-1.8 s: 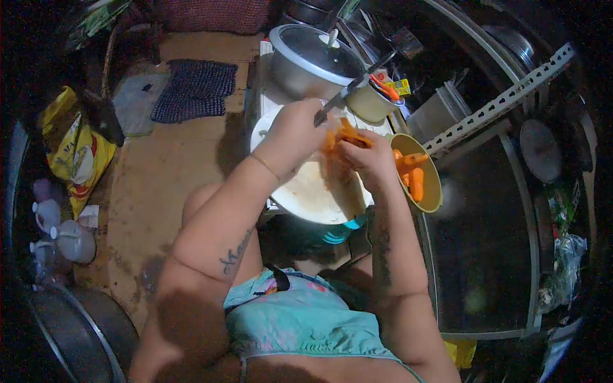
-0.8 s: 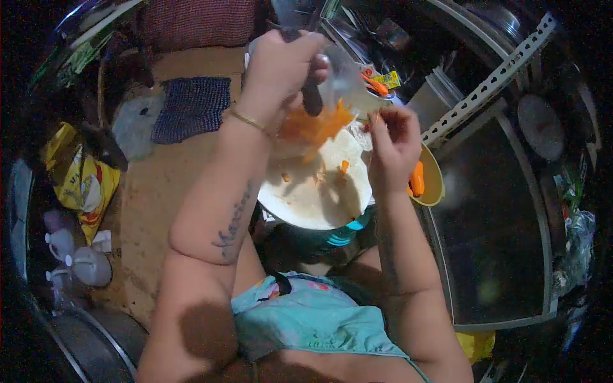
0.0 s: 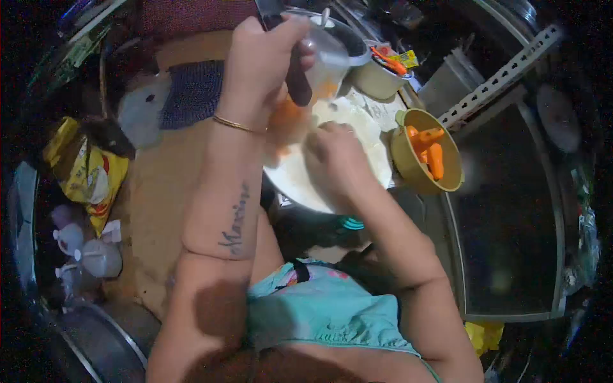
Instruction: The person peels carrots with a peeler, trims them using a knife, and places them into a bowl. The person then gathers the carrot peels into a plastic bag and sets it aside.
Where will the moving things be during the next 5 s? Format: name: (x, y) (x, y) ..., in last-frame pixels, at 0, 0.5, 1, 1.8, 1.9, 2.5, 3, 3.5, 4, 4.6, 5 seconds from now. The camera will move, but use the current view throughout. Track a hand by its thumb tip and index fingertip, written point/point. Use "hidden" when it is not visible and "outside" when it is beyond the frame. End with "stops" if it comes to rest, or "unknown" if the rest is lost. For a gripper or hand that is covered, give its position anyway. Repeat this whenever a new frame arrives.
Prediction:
large kitchen knife with black handle: (280, 34) (321, 92) (354, 150) (357, 159) (353, 154) (356, 157) (354, 156) (379, 155) (371, 154) (363, 144) (371, 145)
clear plastic bag of peels: (306, 96) (286, 124) stops
left hand: (303, 21)/(303, 28) (322, 63)/(296, 64) (343, 128)/(328, 124) (238, 196)/(232, 196) (242, 193)/(236, 193) (275, 155)/(271, 155) (251, 168)/(249, 169) (284, 60)/(279, 53) (232, 181)/(231, 185) (267, 201)/(265, 202) (271, 198)/(270, 197)
right hand: (310, 151)/(312, 141) (331, 147)/(337, 128) (364, 117)/(376, 106) (351, 146)/(352, 139) (352, 141)/(351, 136) (357, 138)/(350, 137) (358, 138)/(347, 137) (371, 145)/(370, 123) (366, 153)/(372, 129) (359, 148)/(364, 127) (365, 150)/(370, 130)

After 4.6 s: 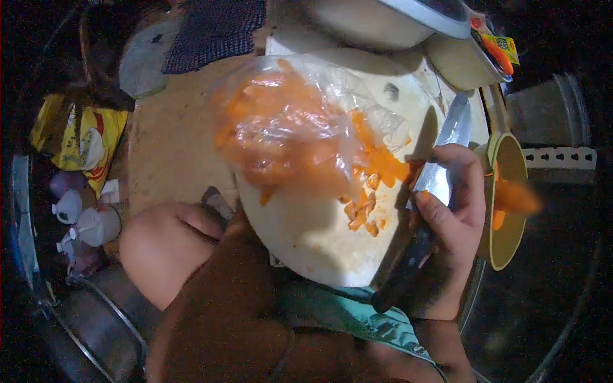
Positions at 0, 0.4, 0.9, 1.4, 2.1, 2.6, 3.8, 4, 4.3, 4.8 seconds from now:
large kitchen knife with black handle: (431, 191) (441, 191) (433, 188) (444, 211) (404, 78) outside hidden hidden hidden outside
clear plastic bag of peels: (292, 129) (292, 129) (292, 129) (292, 129) (247, 120) (348, 151) (322, 114) (322, 124) (333, 143) (342, 152)
bunch of carrot peels: (374, 172) (374, 172) (374, 172) (374, 172) (374, 172) (390, 190) outside outside outside outside
left hand: (278, 171)/(276, 172) (284, 168)/(283, 167) (175, 78)/(169, 73) (422, 213)/(437, 174) (343, 161)/(329, 127) (337, 98)/(304, 61) (288, 0)/(258, 3) (296, 15)/(268, 11) (293, 25)/(257, 29) (329, 68)/(293, 56)
right hand: (423, 198)/(440, 155) (430, 199)/(446, 159) (429, 188)/(436, 153) (445, 209)/(455, 186) (377, 159)/(384, 132) (397, 195)/(429, 154) (265, 224)/(255, 209) (336, 199)/(341, 188) (404, 181)/(428, 159) (371, 246)/(388, 208)

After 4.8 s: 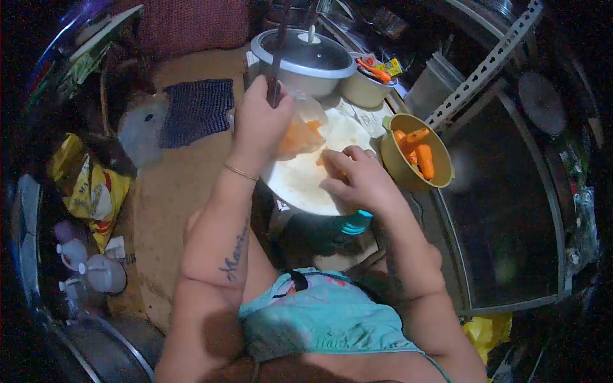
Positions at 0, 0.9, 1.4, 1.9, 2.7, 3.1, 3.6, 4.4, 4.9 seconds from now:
large kitchen knife with black handle: (279, 56) (299, 67) (273, 67) (289, 68) (289, 75) (282, 65) (292, 69) (273, 65) (263, 68)
clear plastic bag of peels: (300, 129) (294, 142) (298, 130) (307, 131) (304, 133) (294, 132) (300, 136) (297, 130) (308, 141)
bunch of carrot peels: (330, 165) (305, 138) (289, 122) (315, 127) (302, 126) (270, 131) (289, 142) (288, 126) hidden
right hand: (330, 181)/(332, 161) (293, 125)/(294, 110) (322, 149)/(326, 145) (339, 157)/(338, 154) (338, 145)/(337, 140) (340, 147)/(333, 135) (346, 187)/(340, 179) (324, 120)/(334, 108) (376, 51)/(380, 44)

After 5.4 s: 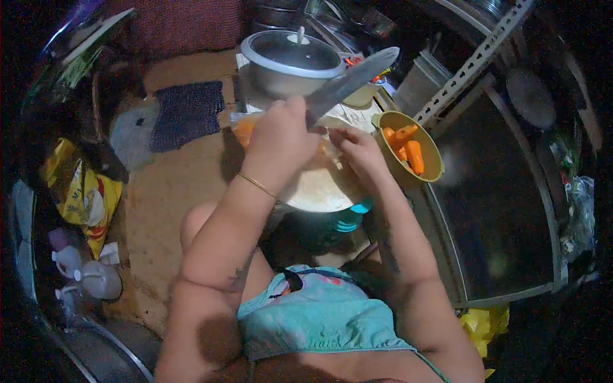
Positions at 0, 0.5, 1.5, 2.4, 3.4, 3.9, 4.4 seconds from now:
large kitchen knife with black handle: (335, 91) (315, 82) (311, 68) (302, 90) (400, 174) (401, 175) (405, 187)
clear plastic bag of peels: (311, 144) (333, 146) (339, 135) stops
short thick peeled carrot: hidden hidden (399, 165) (396, 145) (377, 158) (376, 162) (369, 169)
left hand: (313, 131)/(296, 112) (306, 124)/(288, 109) (336, 95)/(318, 106) (328, 126)/(327, 91) (405, 194)/(376, 135) (404, 192)/(380, 141) (403, 206)/(382, 142)
right hand: (335, 143)/(330, 135) (364, 146)/(351, 119) (406, 171)/(402, 160) (427, 147)/(399, 128) (404, 161)/(381, 145) (402, 166)/(382, 148) (395, 161)/(375, 153)

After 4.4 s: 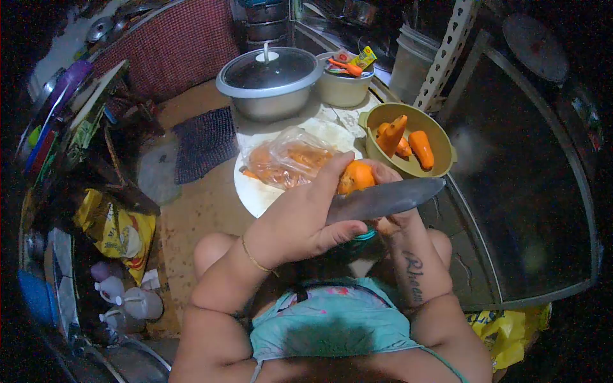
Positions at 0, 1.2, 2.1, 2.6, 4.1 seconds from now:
large kitchen knife with black handle: (372, 203) (331, 107) (304, 117) (383, 199) (364, 144)
short thick peeled carrot: (356, 178) (436, 141) (375, 135) stops
medium peeled carrot: (421, 149) hidden (423, 123) (377, 173) (350, 182)
left hand: (365, 229)/(342, 153) (315, 128)/(316, 136) (313, 144)/(305, 143) (377, 230)/(350, 153) (357, 168)/(334, 160)
right hand: (374, 167)/(353, 162) (425, 146)/(439, 126) (422, 137)/(426, 106) (360, 183)/(373, 154) (330, 187)/(351, 161)

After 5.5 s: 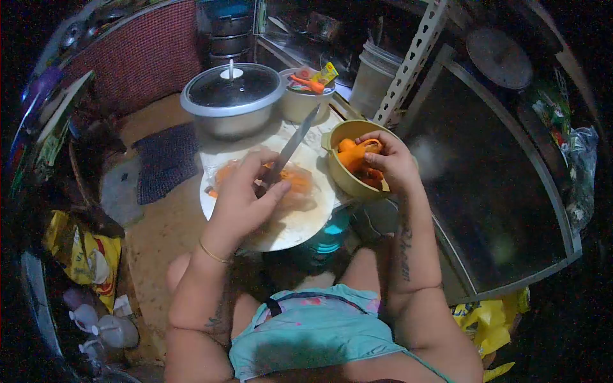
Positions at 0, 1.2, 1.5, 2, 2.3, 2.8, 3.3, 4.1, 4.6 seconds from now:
large kitchen knife with black handle: (287, 153) (257, 136) (289, 176) (318, 207) (320, 207) (323, 191) (289, 156) (338, 216) (342, 204)
long tapered peeled carrot: (358, 154) (365, 150) (312, 193) (298, 187) (295, 190) (296, 193) (305, 209) (311, 207) (309, 204)
left hand: (285, 185)/(276, 159) (267, 170)/(252, 150) (295, 205)/(272, 162) (319, 229)/(287, 158) (317, 230)/(288, 166) (319, 218)/(286, 185) (285, 183)/(269, 168) (330, 239)/(308, 172) (331, 231)/(301, 175)
right hand: (365, 158)/(362, 142) (376, 117)/(364, 117) (302, 198)/(309, 165) (295, 225)/(300, 185) (290, 233)/(298, 198) (296, 246)/(296, 234) (294, 227)/(301, 187) (305, 242)/(309, 197) (296, 251)/(294, 226)

